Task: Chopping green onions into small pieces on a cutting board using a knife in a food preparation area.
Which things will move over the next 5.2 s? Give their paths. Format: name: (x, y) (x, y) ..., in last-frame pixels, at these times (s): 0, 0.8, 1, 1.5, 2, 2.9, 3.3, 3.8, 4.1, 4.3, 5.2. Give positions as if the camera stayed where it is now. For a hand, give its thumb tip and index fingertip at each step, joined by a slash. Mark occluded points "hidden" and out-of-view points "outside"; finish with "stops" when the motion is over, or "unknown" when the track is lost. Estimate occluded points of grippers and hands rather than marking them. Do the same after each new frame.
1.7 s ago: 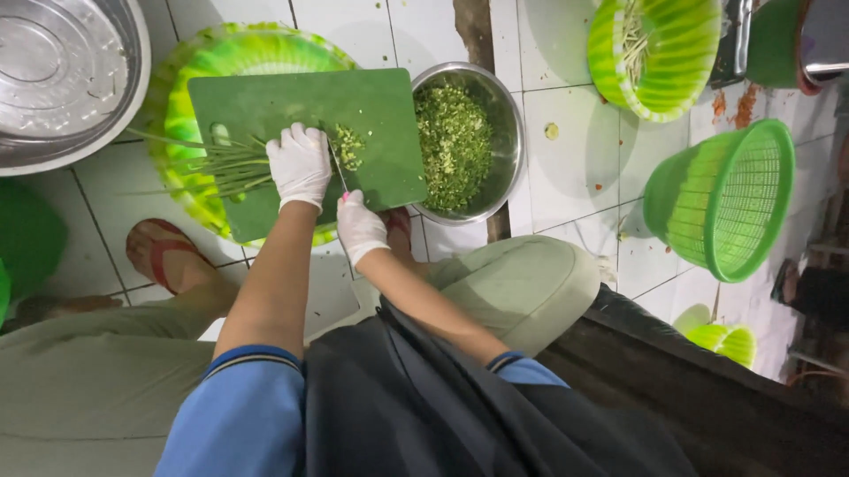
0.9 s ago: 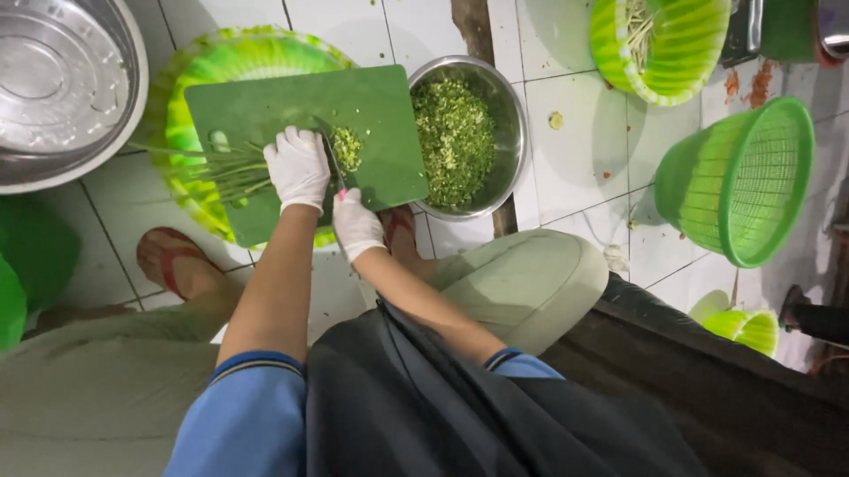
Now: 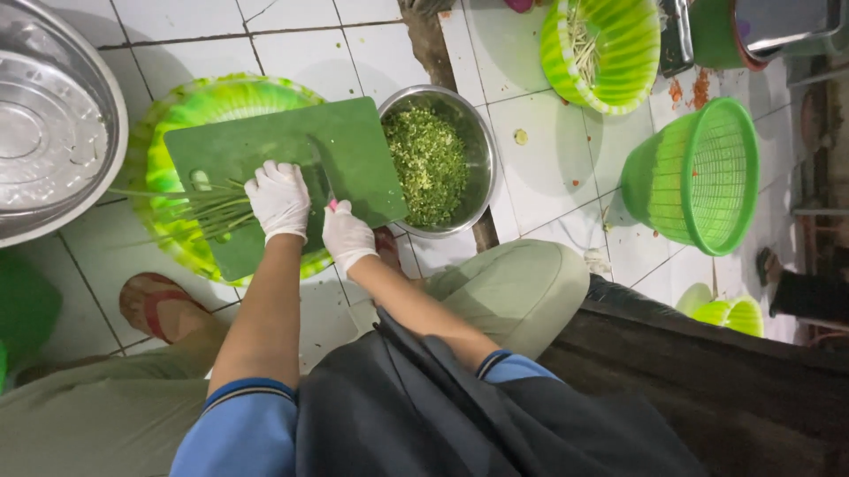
pink-handled knife: (325, 183) (398, 196) (411, 174) (419, 175) (397, 199) (391, 182) (360, 189) (328, 200) (324, 204) (322, 204) (310, 199)
right hand: (329, 209)/(345, 210) (395, 224)/(401, 219) (402, 203)/(411, 206) (410, 195)/(417, 199) (403, 207)/(386, 228) (393, 202)/(401, 210) (361, 219)/(372, 221) (336, 232)/(349, 231) (330, 234)/(344, 233) (329, 236)/(342, 235) (326, 218)/(328, 236)

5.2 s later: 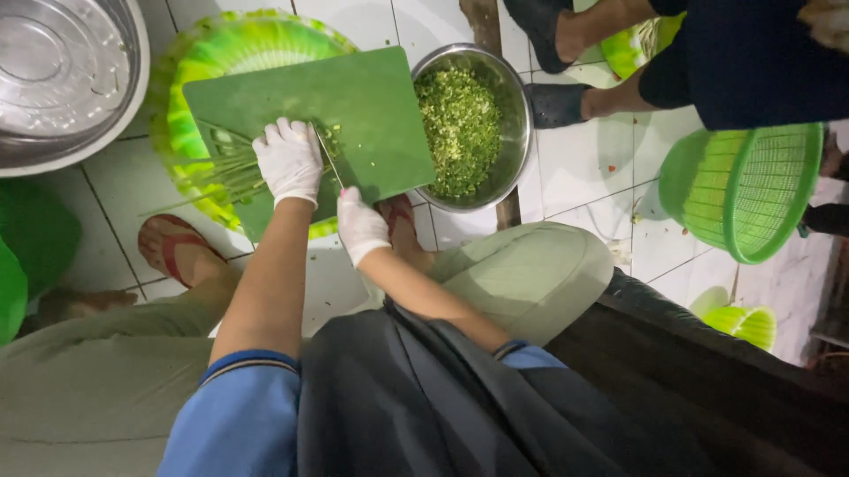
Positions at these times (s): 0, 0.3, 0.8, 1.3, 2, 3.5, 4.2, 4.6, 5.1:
pink-handled knife: (332, 166) (345, 165) (333, 169) (370, 160) (437, 151) (355, 175) (350, 174) (351, 171) (349, 166)
bunch of green onion stalks: (245, 168) (244, 172) (249, 167) (249, 171) (280, 173) (268, 171) stops
left hand: (310, 131)/(301, 138) (305, 132)/(299, 136) (309, 130)/(300, 134) (310, 131)/(301, 137) (348, 128)/(335, 137) (332, 134)/(324, 143) (330, 136)/(321, 142) stops
right hand: (347, 189)/(346, 206) (344, 198)/(360, 192) (342, 191)/(342, 208) (367, 189)/(380, 192) (432, 176)/(437, 182) (360, 206)/(368, 207) (353, 199)/(373, 200) (354, 204)/(371, 194) (352, 204)/(362, 194)

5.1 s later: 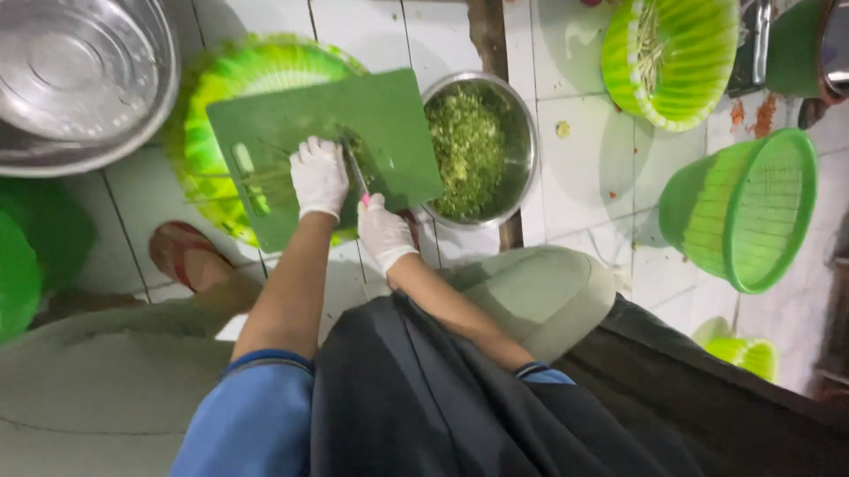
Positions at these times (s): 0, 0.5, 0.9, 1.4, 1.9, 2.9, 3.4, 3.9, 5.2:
pink-handled knife: (359, 178) (357, 174) (349, 168) (372, 171) (446, 163) (435, 171) (409, 194) (445, 180) (429, 183)
left hand: (339, 150)/(329, 154) (337, 153)/(328, 155) (337, 150)/(328, 153) (336, 152)/(327, 154) (335, 154)/(326, 156) (322, 150)/(312, 155) (326, 148)/(316, 154) (334, 150)/(325, 154) (334, 197)/(331, 157)
right hand: (360, 214)/(371, 205) (355, 200)/(373, 192) (363, 187)/(361, 218) (372, 199)/(386, 199) (435, 187)/(442, 195) (430, 181)/(421, 187) (411, 208)/(393, 226) (440, 196)/(440, 208) (415, 214)/(423, 211)

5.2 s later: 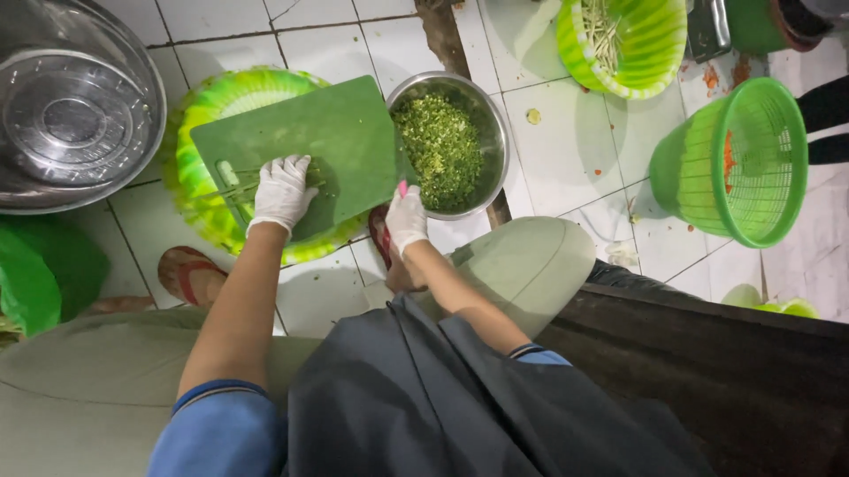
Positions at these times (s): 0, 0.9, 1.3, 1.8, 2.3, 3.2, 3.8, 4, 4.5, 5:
pink-handled knife: (401, 167) (431, 178) (404, 166) (446, 169) (400, 170) (355, 182) (347, 188) (343, 184) (356, 178) (365, 178)
bunch of green onion stalks: (257, 186) (258, 184) (260, 182) (256, 183) (253, 184) (257, 180) (266, 186) (255, 187) (262, 182) (275, 184)
left hand: (316, 194)/(306, 155) (314, 189)/(302, 152) (315, 189)/(300, 146) (318, 192)/(295, 145) (313, 172)/(287, 143) (294, 162)/(280, 148) (294, 162)/(280, 150) (292, 158)/(280, 149) (278, 155)/(265, 144) (182, 159)/(150, 149)
right hand: (391, 198)/(400, 195) (421, 202)/(432, 200) (395, 195)/(405, 186) (419, 193)/(425, 194) (389, 192)/(396, 188) (356, 218)/(358, 219) (349, 224)/(354, 215) (350, 225)/(354, 218) (357, 211)/(371, 208) (363, 210)/(376, 209)

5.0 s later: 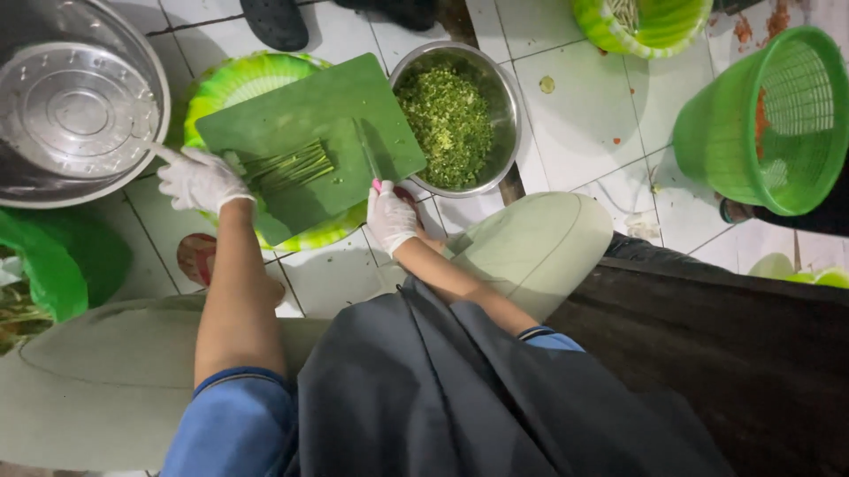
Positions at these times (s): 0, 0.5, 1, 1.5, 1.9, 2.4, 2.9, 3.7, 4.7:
pink-handled knife: (369, 160) (363, 160) (335, 175) (330, 171) (333, 166) (323, 164) (333, 144) (376, 160) (376, 158)
bunch of green onion stalks: (279, 171) (269, 180) (263, 177) (266, 178) (259, 180) (256, 178) (265, 177) (278, 176) (278, 176)
large empty steel basin: (61, 101) (61, 101) (61, 101) (61, 101) (61, 101) (61, 101) (61, 101) (53, 96) outside
left hand: (185, 150)/(152, 141) (318, 155)/(307, 140) (302, 149)/(294, 139) (308, 152)/(305, 156) (307, 152)/(302, 155) (305, 149)/(297, 149) (309, 148)/(299, 155) (122, 151)/(144, 150) (382, 11)/(358, 8)
right hand: (368, 193)/(381, 191) (364, 192)/(377, 190) (342, 205)/(356, 199) (341, 188)/(345, 205) (338, 199)/(354, 192) (338, 191)/(351, 192) (339, 177)/(352, 168) (386, 184)/(396, 193) (379, 177)/(391, 180)

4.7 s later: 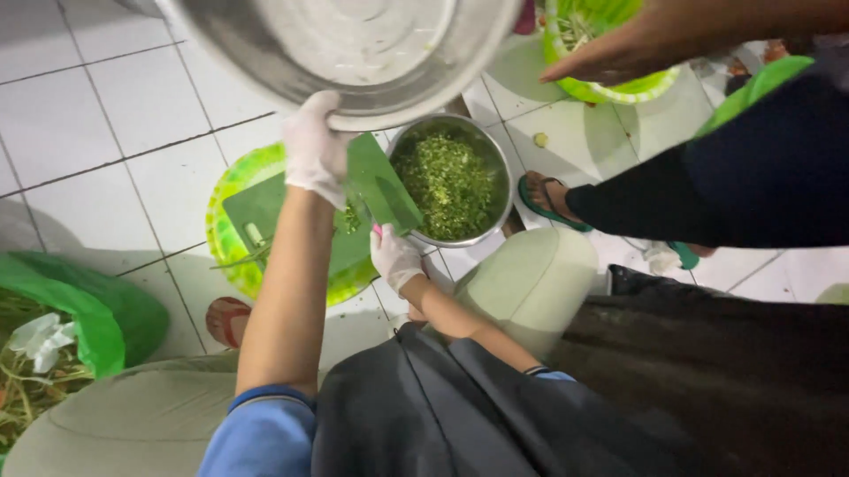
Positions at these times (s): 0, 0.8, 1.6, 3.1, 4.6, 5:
pink-handled knife: (369, 216) hidden (332, 242) (345, 226) (447, 198) (368, 196)
large empty steel basin: (348, 27) (618, 55) hidden hidden hidden hidden
left hand: (340, 99)/(326, 99) (489, 44)/(494, 47) (311, 218)/(299, 208) (306, 218)/(299, 222) (309, 218)/(299, 223) (328, 212)/(317, 217)
right hand: (372, 233)/(385, 235) (379, 240)/(390, 220) (340, 268)/(352, 267) (345, 256)/(362, 250) (442, 212)/(449, 220) (374, 215)/(385, 220)

